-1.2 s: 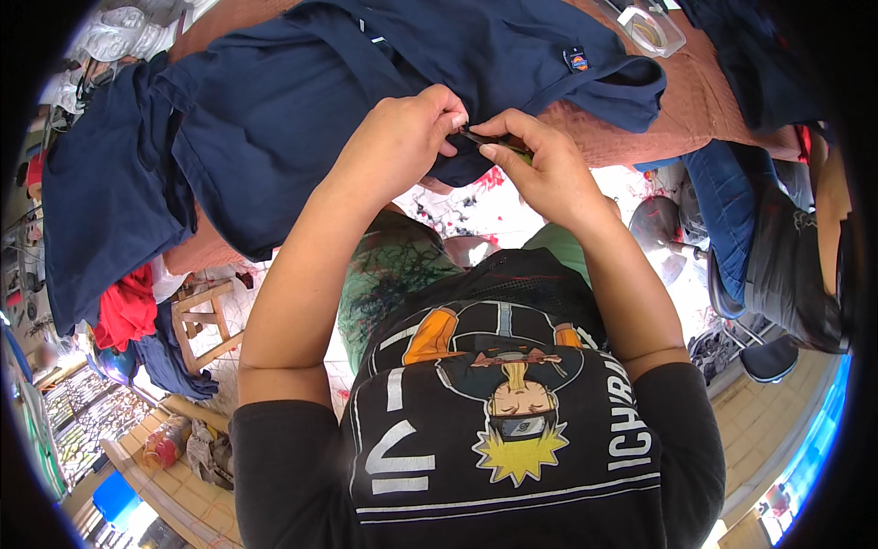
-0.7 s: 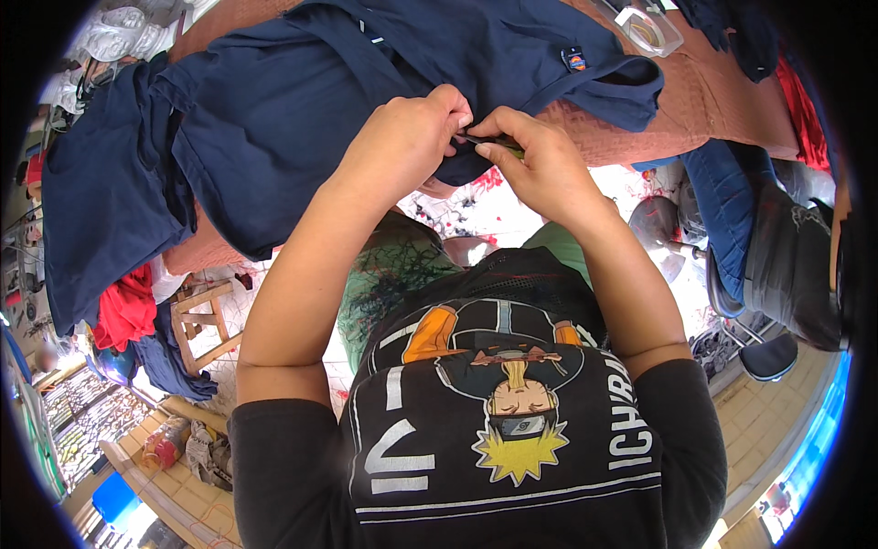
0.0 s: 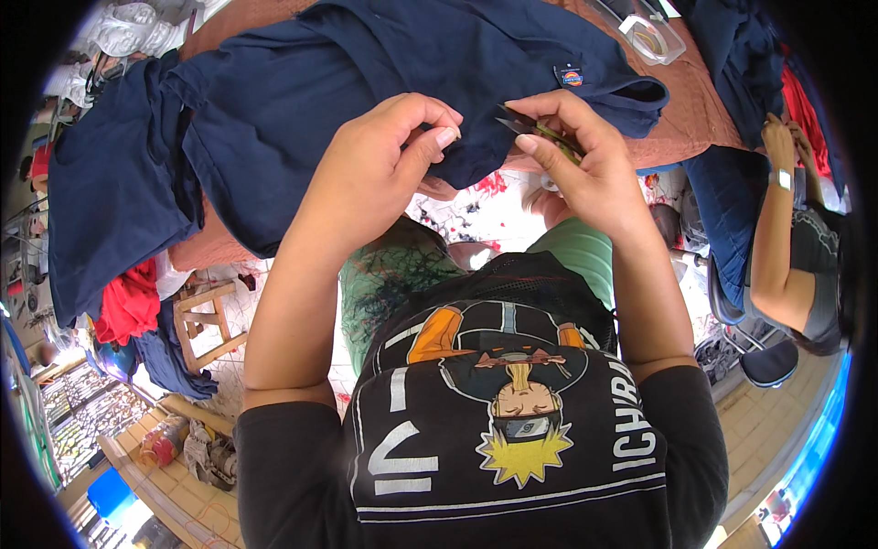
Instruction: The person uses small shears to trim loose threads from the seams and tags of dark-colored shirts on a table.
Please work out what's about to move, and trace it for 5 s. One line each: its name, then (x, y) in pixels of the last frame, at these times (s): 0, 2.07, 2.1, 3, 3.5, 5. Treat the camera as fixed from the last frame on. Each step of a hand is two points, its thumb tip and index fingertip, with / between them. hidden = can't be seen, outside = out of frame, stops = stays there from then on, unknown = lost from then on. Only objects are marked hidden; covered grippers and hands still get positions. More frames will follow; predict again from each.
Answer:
small yellow-green thread snips: (538, 132) (522, 156) (522, 156) (533, 141) (553, 120) (531, 162)
left hand: (447, 130)/(451, 129) (478, 124)/(468, 126) (479, 124)/(469, 126) (452, 168)/(449, 169) (399, 169)/(382, 166) (471, 165)/(482, 143)
right hand: (518, 143)/(515, 112) (512, 167)/(501, 145) (510, 167)/(501, 145) (519, 149)/(515, 125) (534, 130)/(537, 101) (521, 171)/(515, 142)

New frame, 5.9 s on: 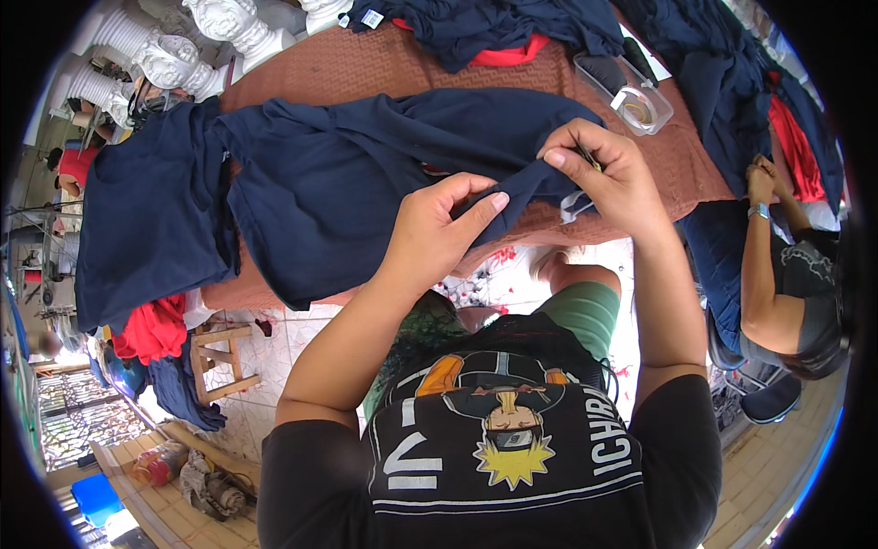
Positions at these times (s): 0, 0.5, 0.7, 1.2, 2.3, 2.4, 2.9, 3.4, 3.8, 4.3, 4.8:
small yellow-green thread snips: (587, 156) (559, 194) (551, 199) (567, 189) (633, 133) (546, 125) (677, 95) (609, 204) (548, 199) (549, 199) (526, 236)
navy shirt with logo patch: (409, 158) (398, 166) (398, 168) (401, 162) (425, 176) (407, 177) (444, 167) (436, 181) (435, 174) (439, 177) (434, 184)
left hand: (499, 200)/(499, 189) (494, 201)/(496, 194) (497, 203)/(499, 193) (488, 208)/(498, 187) (403, 128)/(415, 103) (375, 111)/(391, 82) (403, 137)/(392, 127) (467, 231)/(473, 212) (482, 224)/(482, 205) (446, 267)/(431, 277) (469, 250)/(463, 238)
right hand: (545, 155)/(547, 155) (553, 209)/(545, 168) (550, 212)/(537, 177) (562, 207)/(549, 172) (608, 133)/(608, 112) (536, 133)/(538, 113) (634, 67)/(635, 53) (579, 192)/(573, 180) (524, 198)/(520, 179) (522, 197)/(520, 180) (515, 245)/(522, 216)

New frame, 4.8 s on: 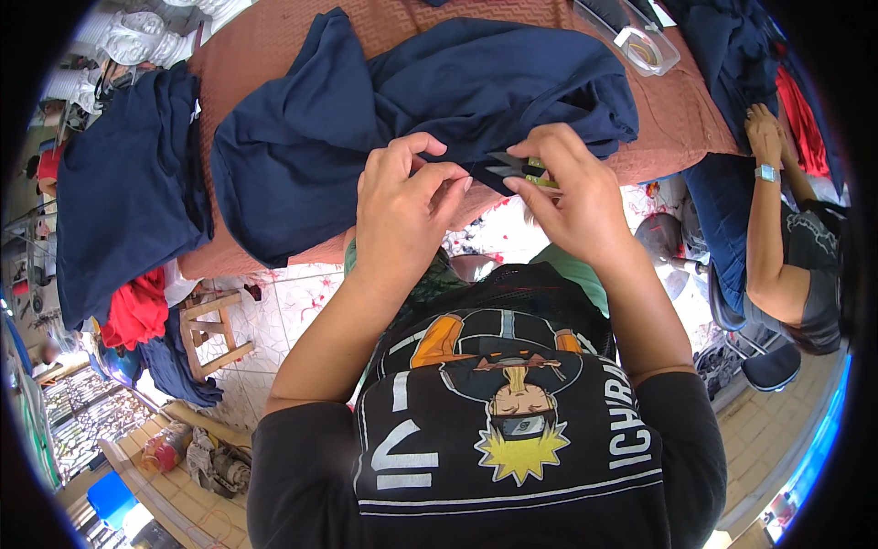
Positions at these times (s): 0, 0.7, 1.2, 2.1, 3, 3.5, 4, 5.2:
small yellow-green thread snips: (527, 170) (573, 138) (554, 116) (504, 158) (551, 142) (588, 109) (644, 70) (639, 278)
navy shirt with logo patch: (418, 113) (421, 112) (412, 81) (410, 90) (426, 102) (424, 96) (409, 99) (424, 108)
left hand: (462, 188)/(455, 174) (412, 206)/(409, 181) (445, 127)/(460, 96) (442, 106)/(453, 118) (516, 149)/(514, 101) (525, 144)/(526, 128) (508, 110)/(508, 124) (583, 344)/(588, 305)
right hand: (515, 180)/(522, 148) (537, 145)/(554, 111) (509, 121)/(504, 93) (499, 167)/(505, 142) (524, 144)/(526, 132) (554, 113)/(543, 123) (598, 65)/(578, 46) (638, 278)/(627, 266)

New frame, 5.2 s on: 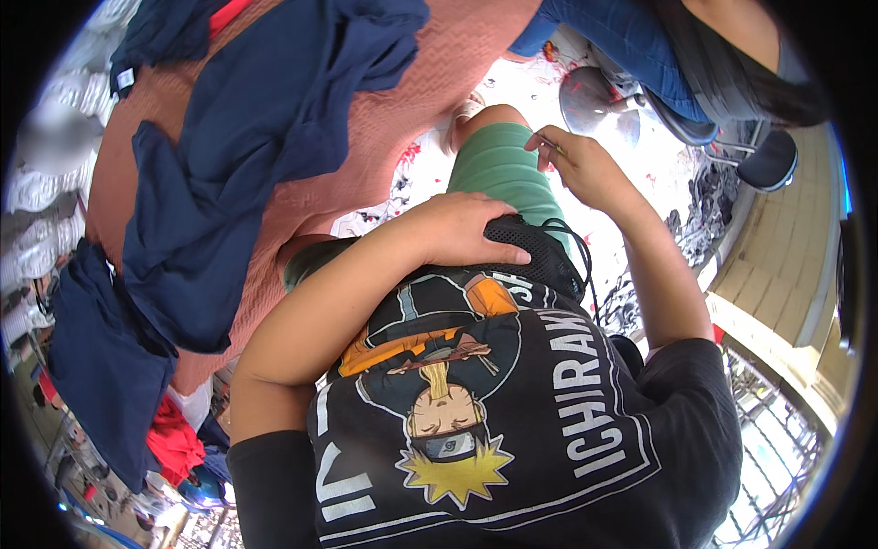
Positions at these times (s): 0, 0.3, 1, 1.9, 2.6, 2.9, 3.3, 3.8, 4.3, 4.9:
small yellow-green thread snips: (553, 147) (579, 154) (565, 221) (539, 70) (366, 70) (375, 67) (366, 67) (356, 85) (356, 88) hidden
navy shirt with logo patch: (247, 148) (247, 148) (247, 148) (247, 148) (237, 154) (228, 162) (214, 170) (208, 177) (201, 183) (73, 280)
left hand: (520, 253)/(510, 207) (525, 265)/(519, 218) (509, 257)/(495, 202) (457, 221)/(438, 184) (300, 99)/(300, 85) (286, 92)/(292, 85) (307, 100)/(318, 107) (315, 102)/(321, 109) (309, 96)/(318, 105) (135, 463)/(218, 308)
right hand: (550, 147)/(533, 142) (573, 159)/(563, 158) (552, 231)/(544, 238) (517, 106)/(506, 88) (334, 105)/(339, 99) (346, 103)/(353, 94) (356, 92)/(354, 66) (352, 107)/(343, 87) (354, 106)/(339, 86) (676, 444)/(631, 448)

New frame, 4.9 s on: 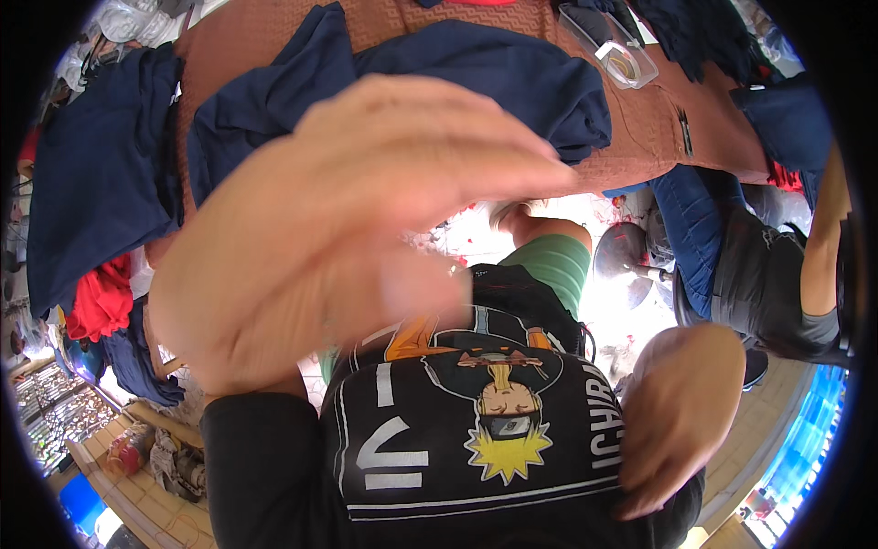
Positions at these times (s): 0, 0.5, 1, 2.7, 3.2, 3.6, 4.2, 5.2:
small yellow-green thread snips: hidden hidden (670, 218) (574, 19) (545, 79) (568, 53) (525, 84) (550, 99)
navy shirt with logo patch: (384, 66) (384, 66) (384, 66) (289, 83) (309, 94) (302, 107) (295, 105) (323, 103)
left hand: (464, 399)/(495, 264) outside (508, 374)/(489, 349) (405, 77)/(440, 84) (425, 72)/(456, 92) (503, 104)/(492, 58) (422, 46)/(440, 67) (480, 103)/(474, 84)
right hand: (666, 480)/(636, 482) (718, 482)/(667, 482) (634, 253)/(607, 246) outside/(522, 0) (480, 66)/(484, 56) (493, 38)/(498, 30) (517, 103)/(528, 76) (498, 118)/(496, 90)

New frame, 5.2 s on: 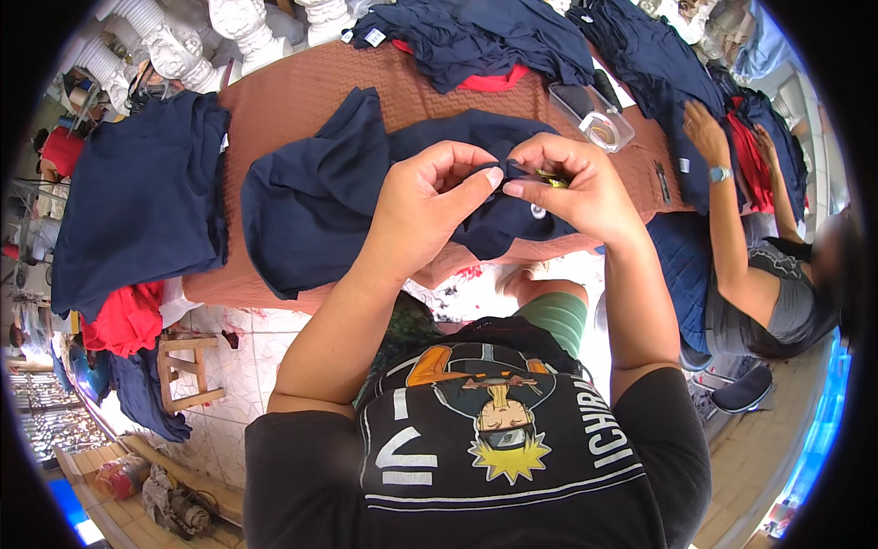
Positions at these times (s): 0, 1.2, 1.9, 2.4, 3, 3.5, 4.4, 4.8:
small yellow-green thread snips: (545, 176) (540, 176) (541, 171) (547, 172) (553, 200) (556, 214) (499, 130) (474, 135)
navy shirt with logo patch: (381, 172) (379, 172) (379, 173) (380, 172) (386, 178) (393, 174) (376, 140) (343, 145)
left hand: (497, 180)/(493, 166) (488, 174)/(499, 176) (496, 183)/(504, 183) (502, 189)/(510, 188) (239, 147)/(239, 138) (334, 160)/(300, 142) (283, 164)/(287, 166) (193, 95)/(208, 85)
right hand: (509, 191)/(508, 170) (544, 188)/(533, 162) (540, 188)/(530, 167) (540, 183)/(533, 165) (689, 472)/(651, 491) (537, 223)/(543, 215) (477, 133)/(480, 142) (449, 134)/(448, 135)

